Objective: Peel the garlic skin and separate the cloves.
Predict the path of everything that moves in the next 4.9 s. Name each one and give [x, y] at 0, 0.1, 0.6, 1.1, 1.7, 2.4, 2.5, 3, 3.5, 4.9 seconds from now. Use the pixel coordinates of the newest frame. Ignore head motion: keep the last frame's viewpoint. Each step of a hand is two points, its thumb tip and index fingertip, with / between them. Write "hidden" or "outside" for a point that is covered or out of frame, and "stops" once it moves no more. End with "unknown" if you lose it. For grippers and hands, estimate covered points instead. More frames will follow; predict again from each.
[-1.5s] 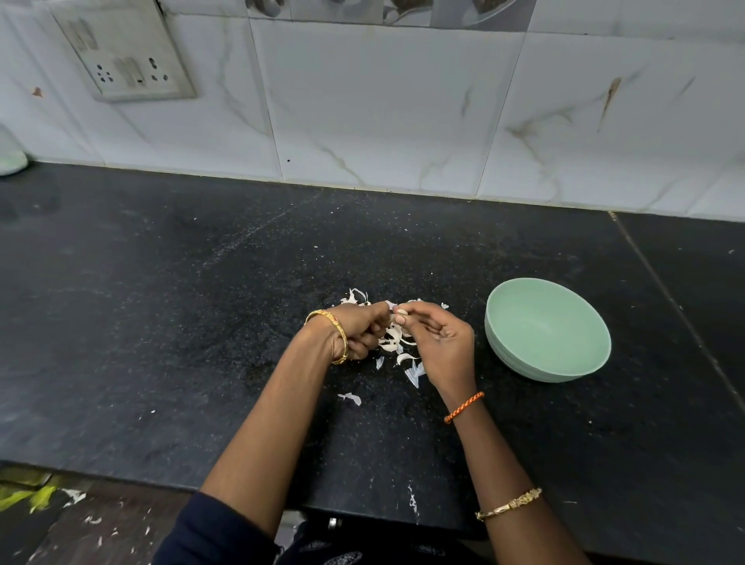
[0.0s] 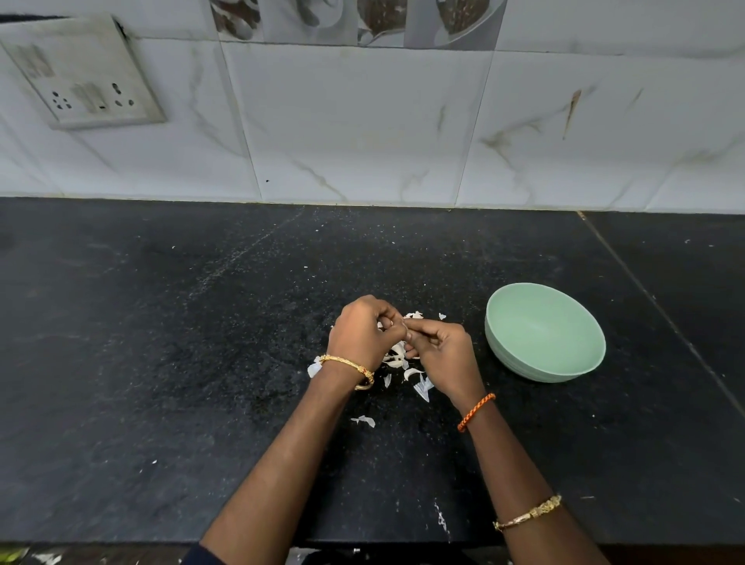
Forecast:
garlic clove: [405, 325] [402, 325] [401, 334] [397, 328] [411, 328] [412, 332] [418, 327] [420, 322] [422, 335] [429, 338]
left hand: [400, 323]/[402, 328] [398, 323]/[400, 328] [397, 330]/[395, 334] [393, 329]/[390, 329] [399, 315]/[391, 345] [401, 332]/[395, 346] [398, 334]/[388, 350] [408, 319]/[411, 321] [405, 338]/[410, 340] [423, 343]/[415, 335]
right hand: [406, 332]/[400, 319] [404, 332]/[398, 319] [403, 342]/[397, 333] [401, 339]/[393, 328] [408, 338]/[405, 322] [409, 340]/[406, 326] [414, 336]/[411, 322] [421, 334]/[414, 319] [417, 344]/[415, 333] [424, 345]/[417, 333]

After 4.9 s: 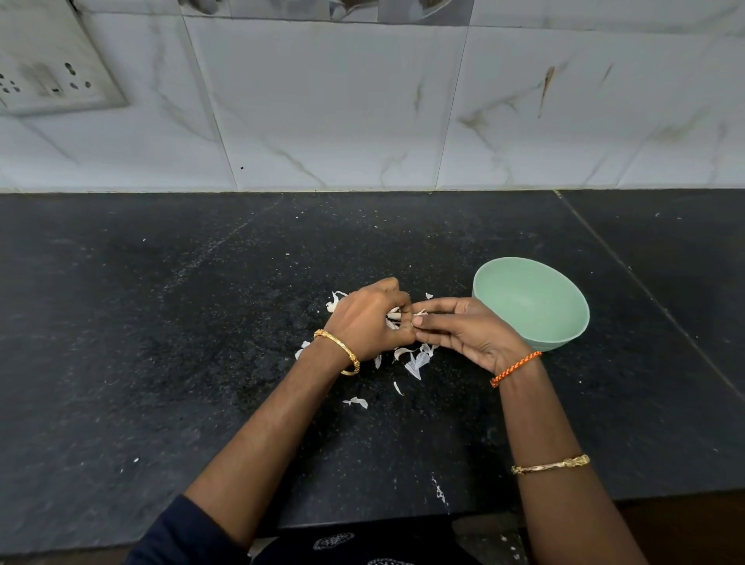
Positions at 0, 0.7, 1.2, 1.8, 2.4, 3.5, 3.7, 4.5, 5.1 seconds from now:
garlic clove: [418, 315] [411, 314] [414, 309] [418, 313] [420, 314] [411, 302] [412, 301] [413, 303] [418, 298]
left hand: [412, 319]/[404, 312] [404, 305]/[394, 302] [401, 302]/[389, 299] [388, 305]/[391, 311] [411, 319]/[416, 306] [420, 304]/[403, 306] [422, 299]/[404, 301] [409, 304]/[390, 282] [388, 295]/[393, 293]
right hand: [413, 321]/[406, 311] [414, 324]/[407, 321] [416, 315]/[412, 320] [417, 321]/[411, 323] [420, 318]/[413, 324] [414, 302]/[405, 293] [414, 301]/[404, 292] [414, 302]/[408, 293] [424, 296]/[420, 287]

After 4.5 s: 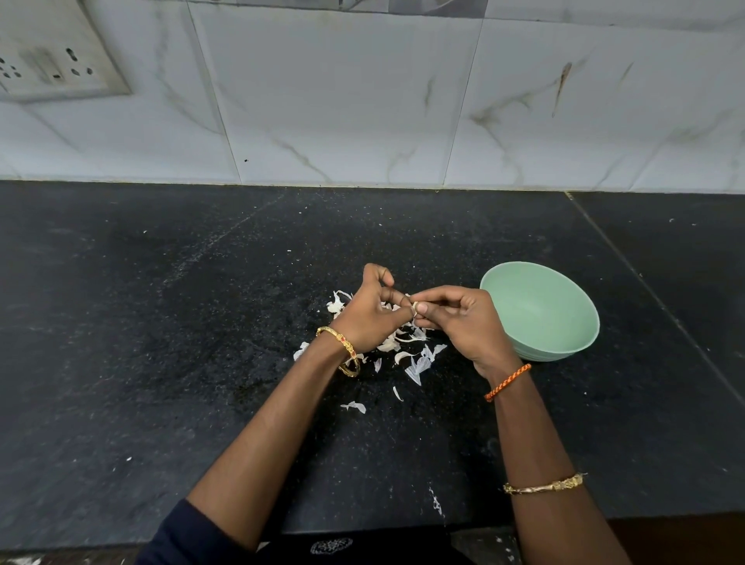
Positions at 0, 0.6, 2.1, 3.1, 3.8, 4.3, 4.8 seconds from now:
garlic clove: [416, 308] [421, 302] [406, 295] [403, 304] [405, 304] [411, 305] [407, 315]
left hand: [411, 308]/[392, 285] [390, 298]/[395, 297] [407, 296]/[412, 304] [396, 307]/[399, 314] [388, 298]/[389, 313] [399, 310]/[398, 310] [399, 316]/[394, 316]
right hand: [416, 307]/[411, 297] [427, 301]/[423, 291] [405, 322]/[399, 323] [408, 303]/[409, 298] [408, 309]/[406, 292] [411, 307]/[412, 298] [411, 311]/[411, 308]

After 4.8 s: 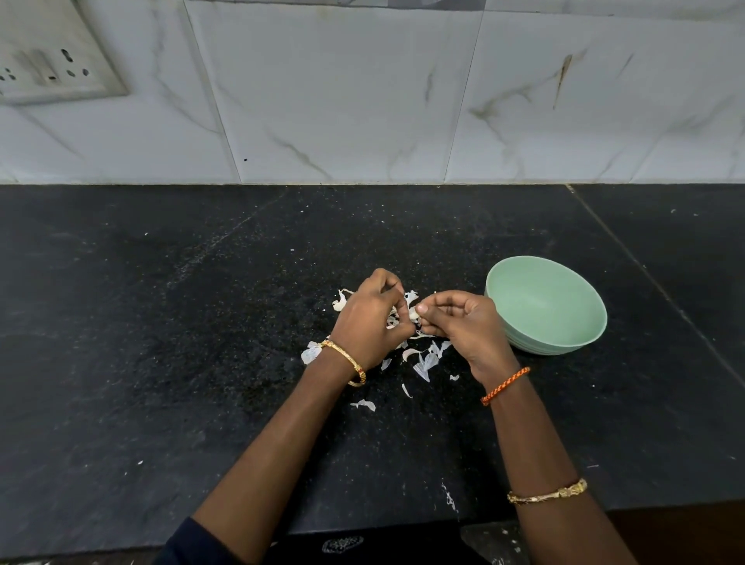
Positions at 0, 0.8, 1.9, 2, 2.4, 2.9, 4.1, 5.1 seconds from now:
garlic clove: [414, 312] [415, 328] [419, 327] [420, 328] [419, 318] [419, 323] [420, 314] [477, 365]
left hand: [406, 313]/[402, 313] [404, 333]/[407, 340] [416, 331]/[412, 334] [414, 331]/[411, 333] [394, 307]/[403, 320] [417, 326]/[415, 328] [400, 303]/[405, 314] [474, 351]/[474, 362]
right hand: [418, 308]/[419, 305] [419, 320]/[415, 324] [422, 324]/[419, 325] [420, 322]/[419, 322] [422, 315]/[421, 308] [421, 319]/[420, 315] [424, 312]/[424, 303] [481, 376]/[481, 363]

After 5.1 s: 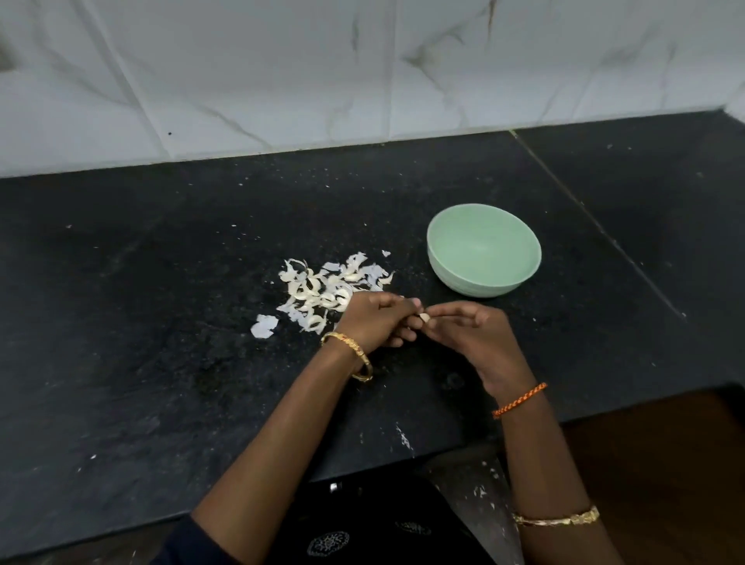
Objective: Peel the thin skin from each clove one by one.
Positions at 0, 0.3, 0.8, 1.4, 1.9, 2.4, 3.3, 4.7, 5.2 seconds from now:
garlic clove: [424, 316] [513, 336] [516, 340] [520, 345] stops
garlic clove: hidden hidden hidden hidden hidden hidden [348, 269] [345, 249] [342, 245]
left hand: [419, 302]/[419, 313] [488, 339]/[493, 333] [459, 315]/[460, 330] [325, 308]/[326, 315] [321, 287]/[321, 294] [319, 274]/[321, 281] [345, 268]/[345, 270] [340, 255]/[340, 254] [336, 251]/[332, 258]
right hand: [428, 325]/[426, 313] [523, 342]/[518, 340] [496, 333]/[492, 330] [362, 314]/[361, 316] [355, 287]/[351, 289] [339, 289]/[346, 293] [349, 267]/[350, 262] [345, 252]/[344, 245] [340, 250]/[338, 246]

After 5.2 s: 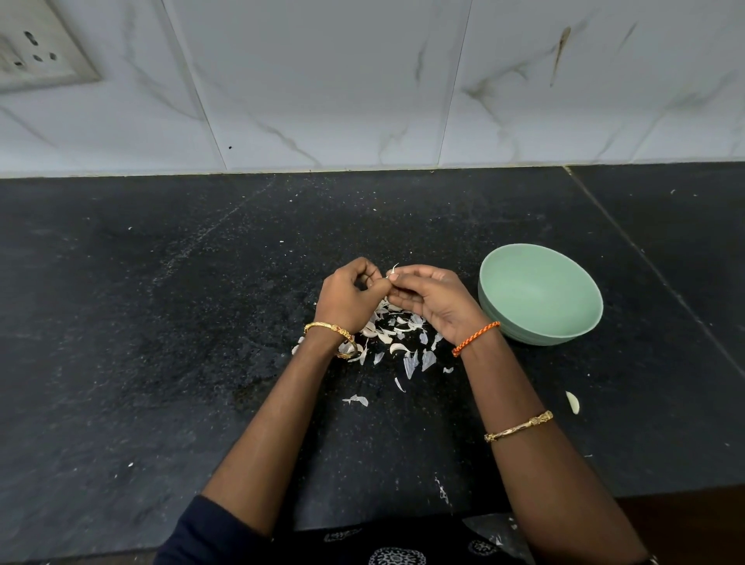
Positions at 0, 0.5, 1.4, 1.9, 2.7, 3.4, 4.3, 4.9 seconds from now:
garlic clove: [391, 275] [396, 271] [387, 285] [386, 286] [387, 289] [391, 293] [389, 298] [398, 290]
left hand: [384, 280]/[380, 287] [374, 269]/[374, 281] [382, 284]/[384, 285] [383, 286]/[387, 288] [383, 286]/[386, 295] [391, 290]/[387, 297] [380, 295]/[367, 305] [377, 290]/[368, 307]
right hand: [389, 280]/[387, 276] [396, 278]/[395, 270] [386, 291]/[392, 277] [388, 289]/[385, 283] [388, 291]/[384, 286] [393, 297]/[388, 289] [388, 303]/[386, 296] [399, 296]/[391, 284]

